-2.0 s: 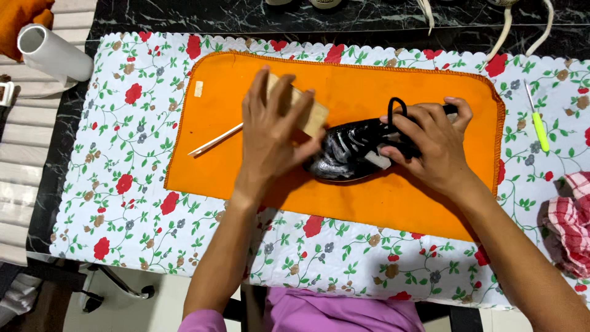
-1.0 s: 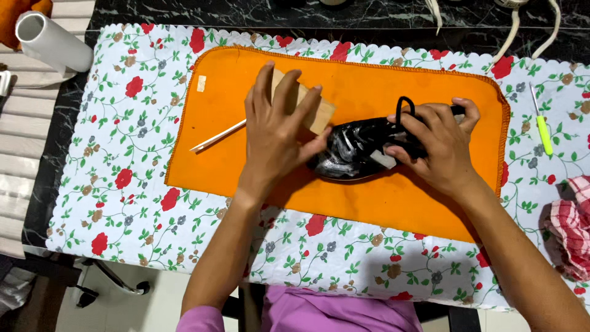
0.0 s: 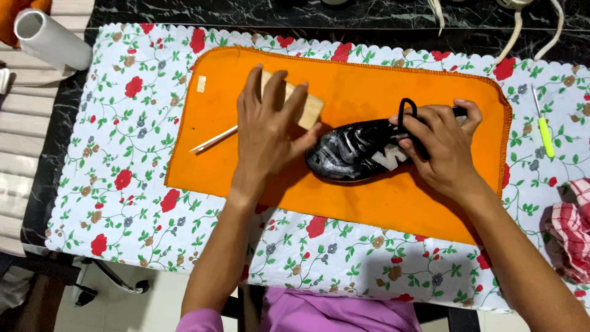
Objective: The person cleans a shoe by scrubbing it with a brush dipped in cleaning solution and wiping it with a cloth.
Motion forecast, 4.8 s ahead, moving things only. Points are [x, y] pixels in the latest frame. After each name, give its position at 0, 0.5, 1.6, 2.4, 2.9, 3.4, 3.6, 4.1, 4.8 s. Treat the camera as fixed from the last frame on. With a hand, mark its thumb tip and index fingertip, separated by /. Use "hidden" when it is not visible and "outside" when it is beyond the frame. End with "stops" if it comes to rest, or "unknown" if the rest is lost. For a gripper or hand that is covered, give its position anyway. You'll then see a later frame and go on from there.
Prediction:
wooden block scrub brush: [289, 100] [334, 110] [351, 125] [307, 102] [333, 119] [314, 118] [308, 122] [295, 123] [352, 165]
left hand: [321, 123]/[304, 87] [366, 140]/[349, 98] [377, 157]/[369, 113] [334, 131]/[326, 92] [355, 153]/[352, 109] [338, 150]/[333, 107] [339, 154]/[328, 109] [327, 150]/[311, 110] [374, 198]/[368, 156]

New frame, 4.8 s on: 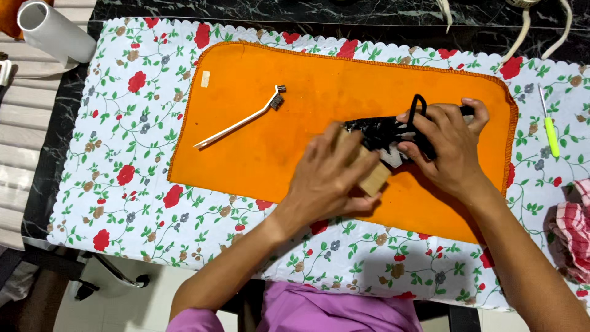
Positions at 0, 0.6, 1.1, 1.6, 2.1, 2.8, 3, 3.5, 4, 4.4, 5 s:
wooden block scrub brush: [358, 162] [321, 143] [314, 155] [330, 174] [302, 168] [277, 130] [318, 149] [315, 128] [289, 115] [286, 122] [292, 136]
left hand: [380, 195]/[374, 153] [350, 168]/[337, 126] [340, 173]/[329, 147] [362, 188]/[349, 173] [336, 183]/[321, 165] [307, 153]/[292, 119] [343, 187]/[340, 149] [337, 161]/[335, 126] [312, 144]/[304, 111] [308, 150]/[301, 118] [313, 164]/[307, 132]
right hand: [400, 139]/[402, 116] [399, 138]/[401, 115] [399, 138]/[399, 114] [398, 139]/[399, 116] [398, 139]/[400, 116] [398, 141]/[399, 117] [398, 140]/[400, 117] [399, 140]/[400, 118] [386, 179]/[403, 123] [398, 168]/[405, 124] [402, 161]/[398, 120]

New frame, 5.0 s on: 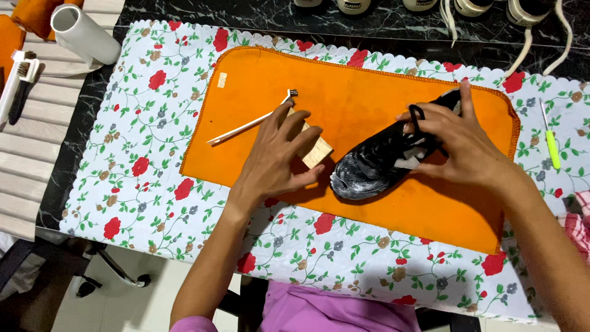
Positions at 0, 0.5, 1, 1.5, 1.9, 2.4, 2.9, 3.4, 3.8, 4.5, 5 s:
wooden block scrub brush: [304, 137] [336, 179] [344, 171] [360, 160] [363, 149] [358, 141] [366, 148] [388, 153] [374, 130] [375, 132] [364, 135]
left hand: [323, 165]/[319, 134] [346, 221]/[358, 185] [354, 214]/[365, 178] [371, 200]/[383, 162] [377, 191]/[385, 150] [372, 183]/[378, 142] [380, 188]/[391, 147] [405, 199]/[414, 154] [392, 164]/[397, 127] [391, 164]/[396, 126] [378, 169]/[389, 126]
right hand: [409, 168]/[407, 127] [405, 148]/[409, 120] [397, 157]/[415, 124] [398, 158]/[414, 125] [404, 151]/[410, 123] [400, 151]/[409, 123] [400, 151]/[409, 123] [409, 150]/[411, 122] [404, 150]/[411, 123] stops

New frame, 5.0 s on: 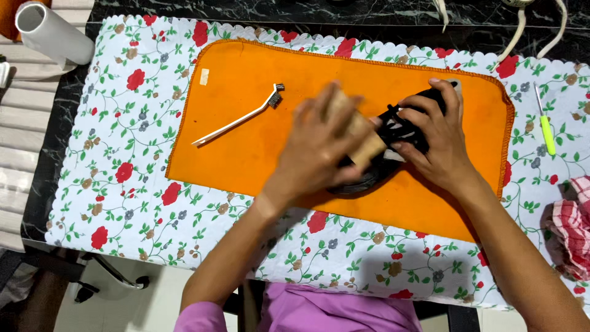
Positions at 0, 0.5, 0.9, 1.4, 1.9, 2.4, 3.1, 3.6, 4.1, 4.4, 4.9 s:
wooden block scrub brush: [353, 129] [323, 112] [355, 142] [352, 143] [345, 141] [363, 160] [309, 115] [328, 127] [333, 132] [338, 135] [320, 120]
left hand: [369, 163]/[378, 119] [348, 138]/[343, 102] [373, 192]/[384, 134] [368, 178]/[379, 136] [361, 179]/[373, 136] [382, 194]/[392, 154] [334, 146]/[330, 102] [350, 159]/[350, 116] [357, 166]/[357, 122] [356, 169]/[364, 129] [346, 154]/[340, 113]

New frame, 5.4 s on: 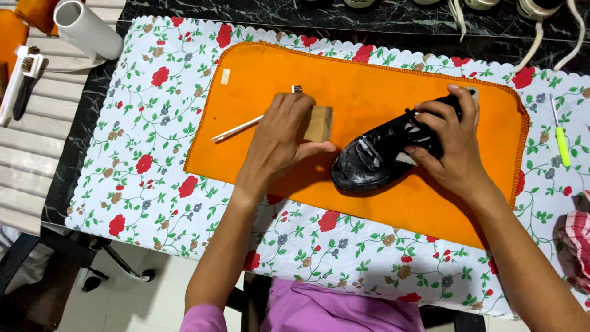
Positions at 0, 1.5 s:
wooden block scrub brush: [306, 123] [276, 163]
left hand: [338, 150]/[314, 108] [336, 189]/[318, 139]
right hand: [409, 143]/[417, 119] [450, 174]/[475, 122]

